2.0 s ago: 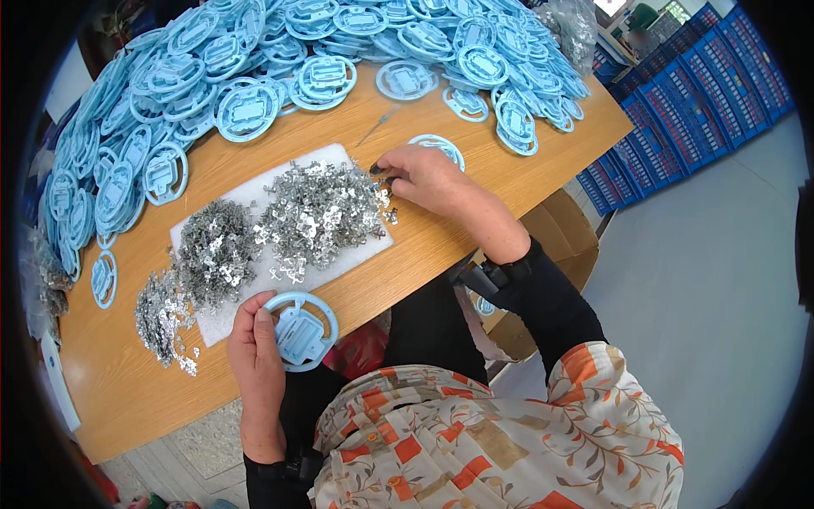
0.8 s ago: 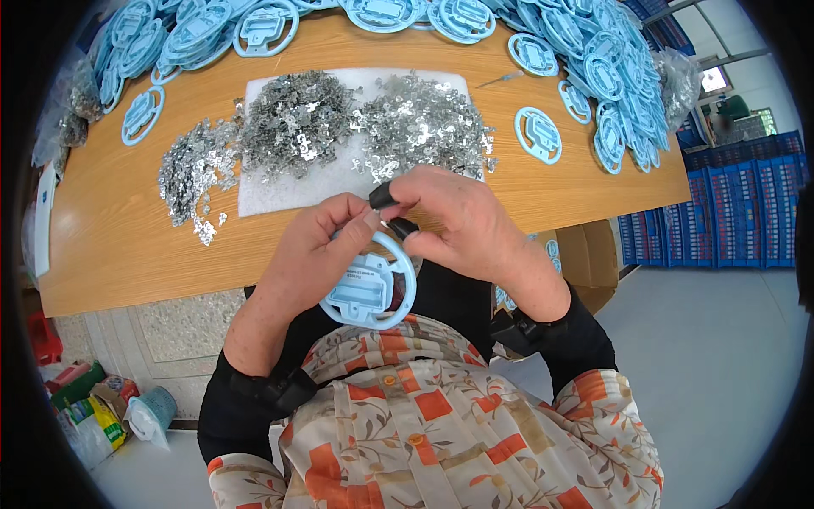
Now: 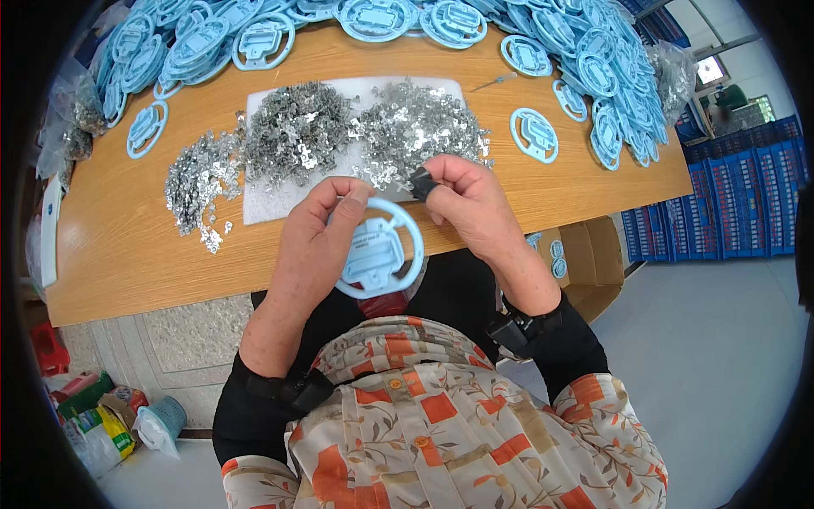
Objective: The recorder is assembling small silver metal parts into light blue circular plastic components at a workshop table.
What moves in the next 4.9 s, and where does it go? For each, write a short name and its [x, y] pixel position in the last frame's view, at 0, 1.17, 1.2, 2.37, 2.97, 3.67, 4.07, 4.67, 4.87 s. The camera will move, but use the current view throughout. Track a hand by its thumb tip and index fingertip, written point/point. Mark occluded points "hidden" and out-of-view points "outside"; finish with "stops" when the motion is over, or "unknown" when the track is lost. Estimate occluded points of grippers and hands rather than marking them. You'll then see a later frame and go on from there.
light blue plastic steering wheel piece: [374, 248] [363, 240] [363, 239] [338, 240] [334, 259] [328, 245] [326, 242] [311, 193] [332, 197]
left hand: [363, 197]/[369, 199] [339, 219]/[346, 197] [340, 219]/[346, 197] [345, 221]/[366, 198] [347, 244]/[375, 216] [351, 221]/[368, 194] [358, 216]/[366, 190] [309, 176]/[301, 147] [348, 194]/[342, 176]
right hand: [425, 200]/[413, 191] [403, 228]/[398, 210] [405, 231]/[397, 210] [420, 219]/[407, 207] [393, 235]/[390, 209] [392, 258]/[381, 215] [388, 273]/[381, 239] [567, 110]/[561, 100] [554, 86]/[541, 79]

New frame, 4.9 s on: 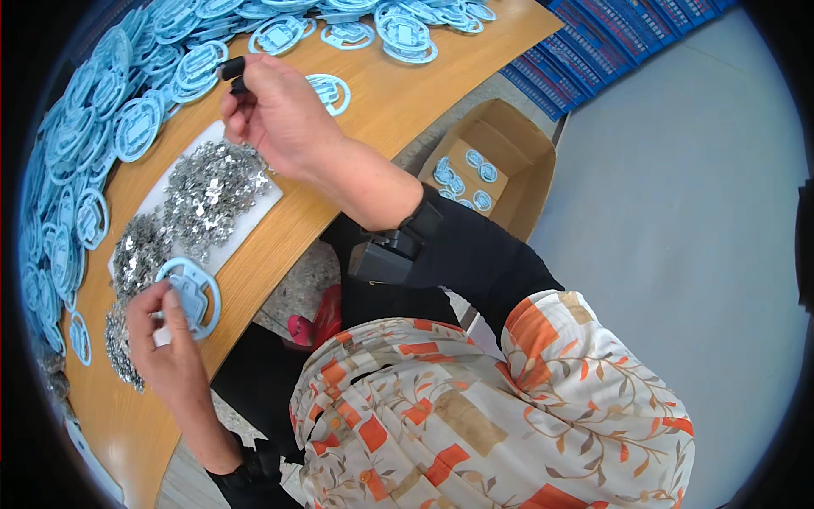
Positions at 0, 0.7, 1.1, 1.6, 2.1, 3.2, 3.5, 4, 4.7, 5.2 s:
left hand: [176, 299]/[166, 289] [335, 293]/[316, 284] [298, 303]/[292, 297] [294, 275]/[293, 249] [312, 304]/[313, 295] [299, 327]/[288, 326] [293, 314]/[284, 313] [292, 316]/[290, 301] [301, 306]/[288, 296] [297, 296]/[271, 289]
right hand: [246, 66]/[230, 74] [215, 31]/[192, 42] [161, 63]/[139, 87] [205, 10]/[205, 16] [174, 65]/[164, 82] [130, 217]/[131, 212] [130, 199]/[133, 200] [132, 209]/[136, 208] [137, 259]/[134, 245] [133, 244]/[130, 230]

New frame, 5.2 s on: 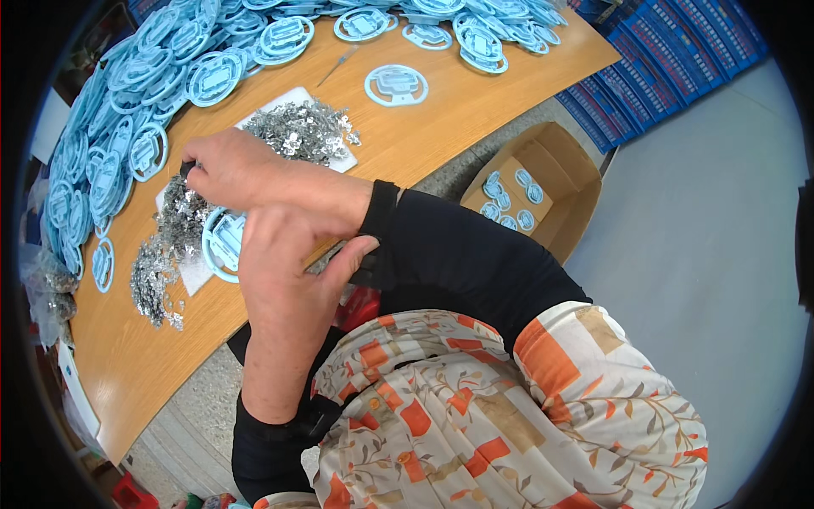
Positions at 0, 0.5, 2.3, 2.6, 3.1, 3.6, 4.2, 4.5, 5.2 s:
left hand: [360, 249]/[342, 234] [355, 243]/[321, 230] [389, 232]/[384, 222] [391, 231]/[378, 222] [392, 220]/[373, 208] [388, 228]/[376, 219] [394, 208]/[371, 210] [381, 216]/[363, 208] [381, 205]/[365, 200]
right hand: [194, 176]/[192, 165] [191, 147]/[193, 140] [219, 114]/[222, 112] [219, 118]/[223, 114] [221, 128]/[223, 120] [207, 136]/[209, 128] [218, 130]/[219, 121] [222, 125]/[226, 117] [224, 129]/[229, 118]

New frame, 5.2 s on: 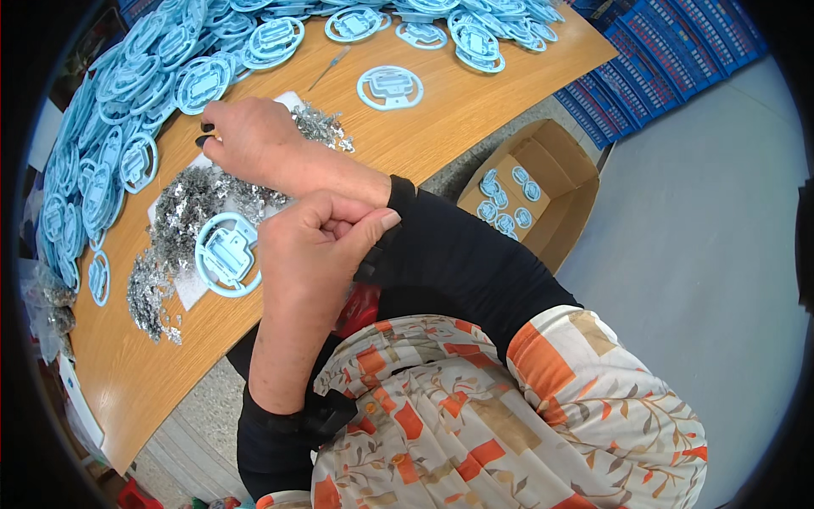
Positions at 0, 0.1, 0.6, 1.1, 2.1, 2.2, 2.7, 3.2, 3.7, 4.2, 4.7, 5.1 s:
left hand: [377, 218]/[361, 212] [375, 216]/[359, 213] [364, 213]/[343, 219] [384, 210]/[333, 217] [108, 219]/[124, 225] [118, 213]/[137, 216] [185, 194]/[181, 202] [153, 223]/[162, 220] [418, 281]/[412, 264] [439, 238]/[433, 223] [429, 227]/[431, 231] [462, 211]/[421, 240]
right hand: [213, 138]/[219, 126] [211, 144]/[218, 129] [216, 121]/[223, 106] [223, 131]/[233, 111] [224, 372]/[199, 360] [216, 381]/[190, 368] [231, 410]/[196, 419] [126, 223]/[112, 195] outside [456, 24]/[429, 23] [457, 22]/[431, 17] [441, 20]/[409, 19]

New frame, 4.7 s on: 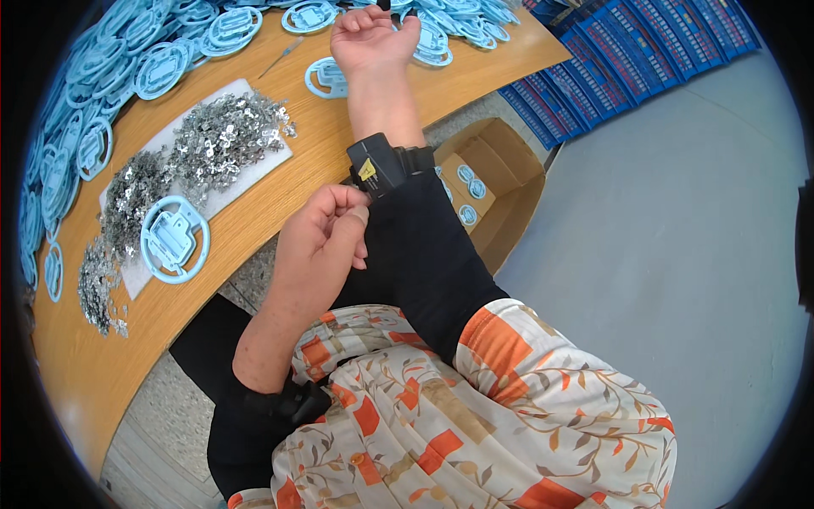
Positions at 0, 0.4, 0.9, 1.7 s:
left hand: [365, 206]/[368, 211] [398, 189]/[359, 221] [367, 232]/[355, 235] [292, 281]/[290, 275]
right hand: [409, 16]/[383, 10] [393, 13]/[362, 12] [392, 19]/[360, 15] [231, 143]/[240, 135]

